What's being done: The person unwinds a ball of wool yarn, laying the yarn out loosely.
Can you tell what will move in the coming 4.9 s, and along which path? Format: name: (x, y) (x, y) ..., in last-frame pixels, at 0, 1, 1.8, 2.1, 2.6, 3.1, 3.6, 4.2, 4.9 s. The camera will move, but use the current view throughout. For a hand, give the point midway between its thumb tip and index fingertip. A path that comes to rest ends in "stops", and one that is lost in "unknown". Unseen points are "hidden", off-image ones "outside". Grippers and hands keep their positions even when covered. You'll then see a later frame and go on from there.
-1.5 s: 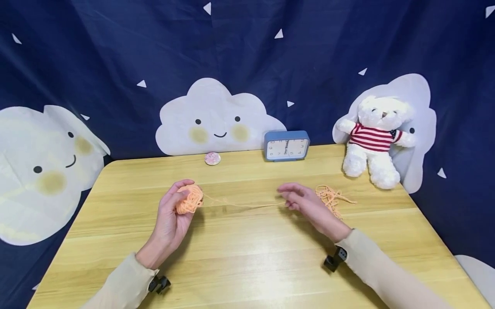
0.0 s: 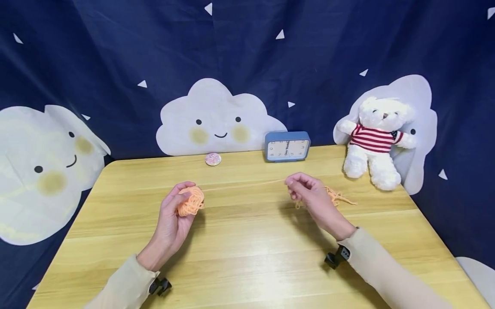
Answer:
ball of orange wool yarn: (191, 201) (189, 200) (188, 195) (188, 194) (187, 198) (193, 200) (197, 196) (198, 192) (203, 189)
left hand: (188, 189) (188, 187) (190, 187) (188, 186) (184, 184) (193, 188) (200, 191) (201, 188) (206, 186)
right hand: (284, 184) (334, 171) (358, 180) (363, 180) (369, 181) (361, 190) (348, 191) (298, 195) (250, 206)

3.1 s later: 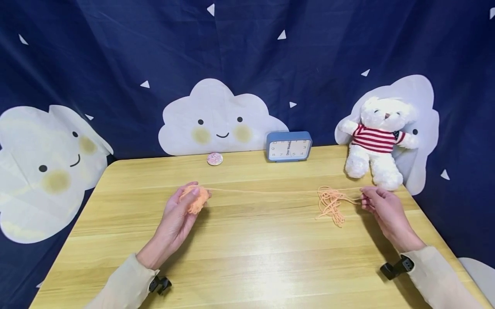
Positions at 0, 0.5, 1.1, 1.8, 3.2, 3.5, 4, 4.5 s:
ball of orange wool yarn: (195, 199) (199, 195) (200, 191) (205, 188) (194, 194) (195, 194) (194, 190) (189, 188)
left hand: (195, 187) (202, 190) (203, 187) (208, 185) (199, 186) (198, 188) (196, 185) (189, 184)
right hand: (362, 190) (350, 191) (300, 194) (251, 205) (323, 181) (340, 179) (356, 183) (357, 192)

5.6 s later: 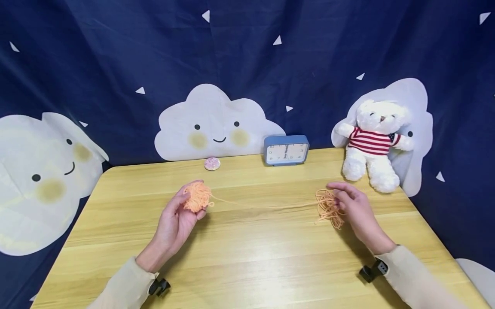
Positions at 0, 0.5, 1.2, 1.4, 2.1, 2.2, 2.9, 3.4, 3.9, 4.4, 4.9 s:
ball of orange wool yarn: (196, 197) (197, 198) (198, 198) (198, 198) (194, 199) (193, 199) (192, 200) (196, 200) (188, 199) stops
left hand: (193, 187) (193, 188) (195, 189) (195, 190) (188, 189) (188, 189) (189, 191) (195, 194) (189, 193) (183, 192) (188, 190)
right hand: (329, 189) (269, 199) (252, 206) (265, 197) (307, 180) (315, 177) (340, 178) (349, 180) (359, 180) (354, 193) (322, 189)

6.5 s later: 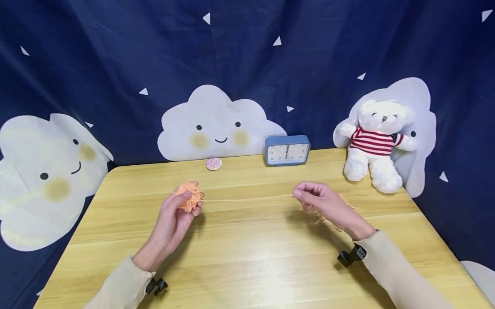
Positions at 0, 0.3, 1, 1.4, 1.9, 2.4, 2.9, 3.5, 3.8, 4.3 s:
ball of orange wool yarn: (189, 197) (192, 199) (188, 201) (190, 199) (189, 200) (188, 200) (191, 199) (195, 200) (199, 201) (202, 200)
left hand: (192, 189) (199, 194) (192, 192) (195, 194) (193, 196) (191, 193) (194, 196) (202, 195) (206, 195) (211, 195)
right hand: (294, 197) (311, 182) (345, 172) (360, 169) (376, 164) (370, 167) (355, 184) (331, 185) (297, 189) (248, 202)

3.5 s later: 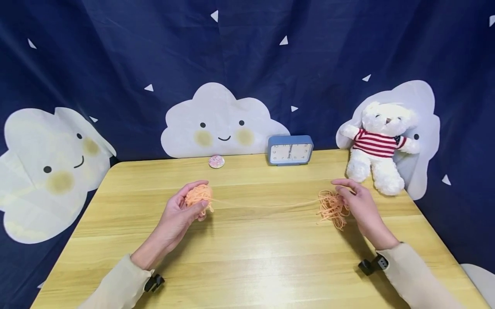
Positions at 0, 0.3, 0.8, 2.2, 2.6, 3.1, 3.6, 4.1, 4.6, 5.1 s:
ball of orange wool yarn: (199, 197) (202, 198) (206, 197) (209, 206) (207, 202) (201, 202) (198, 200) (194, 200) (197, 198) (200, 197)
left hand: (206, 192) (209, 193) (214, 193) (218, 201) (215, 198) (209, 200) (207, 197) (202, 195) (204, 192) (209, 194)
right hand: (334, 185) (300, 188) (251, 201) (279, 186) (299, 177) (324, 170) (357, 169) (384, 174) (367, 190) (312, 186)

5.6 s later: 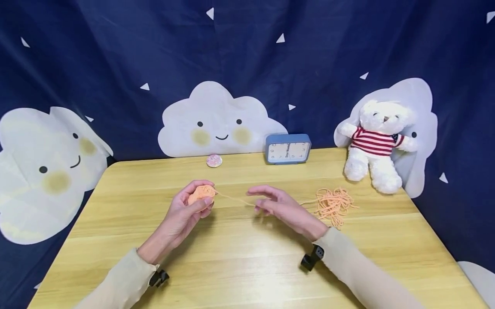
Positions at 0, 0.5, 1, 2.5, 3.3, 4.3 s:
left hand: (210, 193) (209, 192) (207, 196) (199, 195) (203, 192) (208, 198)
right hand: (251, 199) (256, 202) (299, 182) (365, 180) (299, 191) (307, 187)

